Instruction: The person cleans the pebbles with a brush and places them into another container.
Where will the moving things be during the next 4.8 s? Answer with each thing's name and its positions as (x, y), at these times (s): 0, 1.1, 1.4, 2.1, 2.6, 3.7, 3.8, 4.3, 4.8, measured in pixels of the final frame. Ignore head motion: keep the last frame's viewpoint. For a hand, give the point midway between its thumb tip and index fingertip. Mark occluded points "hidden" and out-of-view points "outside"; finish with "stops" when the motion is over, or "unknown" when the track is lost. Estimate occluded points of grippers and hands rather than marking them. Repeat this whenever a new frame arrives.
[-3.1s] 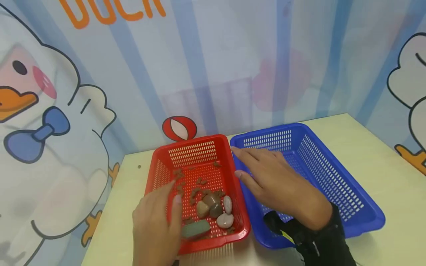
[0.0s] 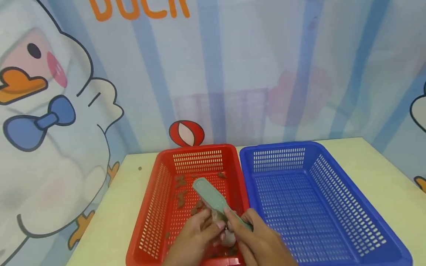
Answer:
green cleaning brush: hidden (238, 197) (227, 208) (231, 195) (216, 212) (225, 209) (232, 203) (220, 220) (235, 203)
smooth tan pebble: hidden (225, 214) (220, 211) (210, 204) hidden (212, 215) (212, 209) (210, 207) (208, 206)

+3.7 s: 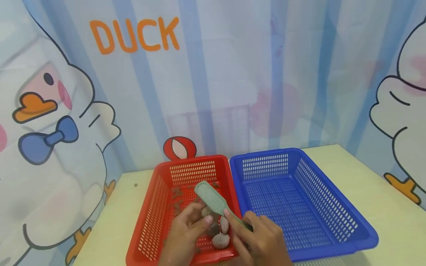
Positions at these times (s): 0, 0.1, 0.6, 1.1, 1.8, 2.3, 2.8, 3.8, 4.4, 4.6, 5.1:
green cleaning brush: (219, 204) (225, 198) (215, 213) (228, 198) (221, 205) (215, 213) (223, 199) (222, 200) (212, 210) (218, 202) (208, 215)
smooth tan pebble: (208, 215) (208, 209) (206, 208) (204, 207) (209, 218) (210, 215) (211, 211) (210, 212) (205, 210) (204, 210) (199, 207)
left hand: (209, 200) (206, 198) (202, 198) (204, 198) (212, 202) (195, 194) (207, 197) (205, 200) (198, 196) (200, 197) (191, 193)
right hand: (228, 214) (231, 210) (225, 220) (233, 210) (229, 214) (228, 221) (231, 211) (229, 214) (221, 222) (225, 214) (219, 224)

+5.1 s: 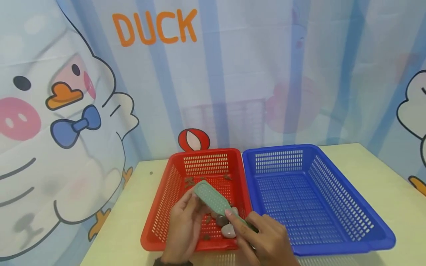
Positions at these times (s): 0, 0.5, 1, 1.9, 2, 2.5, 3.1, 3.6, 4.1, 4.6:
green cleaning brush: (220, 205) (236, 190) (222, 202) (227, 196) (231, 193) (222, 202) (222, 198) (222, 200) (219, 201) (218, 209)
smooth tan pebble: (211, 197) (207, 193) (211, 197) (218, 204) (217, 201) (212, 198) (207, 194) (208, 194) hidden hidden
left hand: (204, 183) (207, 184) (212, 188) (212, 187) (212, 186) (201, 182) (206, 185) (201, 182) (200, 181) (197, 181)
right hand: (231, 214) (240, 203) (232, 213) (234, 210) (237, 207) (230, 212) (228, 213) (228, 215) stops

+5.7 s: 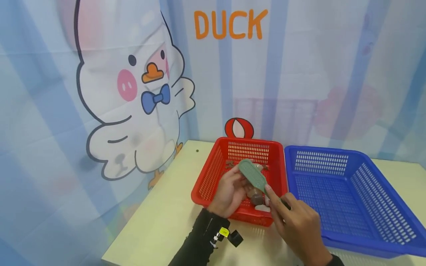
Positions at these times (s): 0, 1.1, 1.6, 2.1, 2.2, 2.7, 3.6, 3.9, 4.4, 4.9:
green cleaning brush: (260, 181) (260, 179) (257, 179) (259, 177) (258, 177) (258, 177) (261, 173) (263, 170) (259, 173) (263, 168)
smooth tan pebble: hidden hidden hidden hidden hidden hidden (243, 169) (245, 169) (243, 169) (255, 176)
left hand: (247, 162) (243, 161) (237, 158) (242, 160) (244, 160) (246, 161) (240, 159) (241, 160) (240, 159) (248, 162)

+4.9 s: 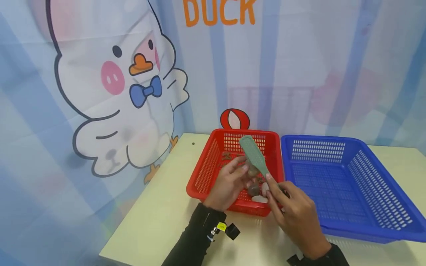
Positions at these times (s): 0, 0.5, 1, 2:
green cleaning brush: (259, 161) (257, 165) (253, 171) (260, 164)

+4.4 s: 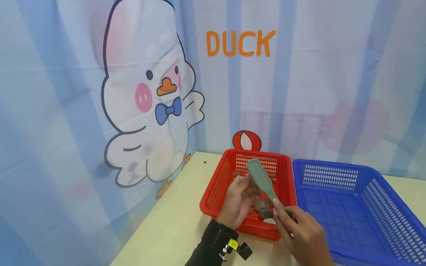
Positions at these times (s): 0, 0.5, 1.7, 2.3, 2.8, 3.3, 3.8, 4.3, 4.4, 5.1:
green cleaning brush: (266, 185) (275, 180) (272, 182) (277, 187) (280, 178) (268, 187) (280, 177) (271, 184) stops
smooth tan pebble: hidden (253, 179) (258, 184) (253, 176) (268, 189) (261, 183) (255, 177) (261, 185) (263, 187) hidden
left hand: (248, 173) (250, 172) (257, 175) (252, 172) (262, 177) (253, 172) (252, 170) (257, 173) stops
right hand: (269, 205) (278, 203) (277, 201) (281, 203) (283, 198) (276, 204) (285, 200) (279, 202) stops

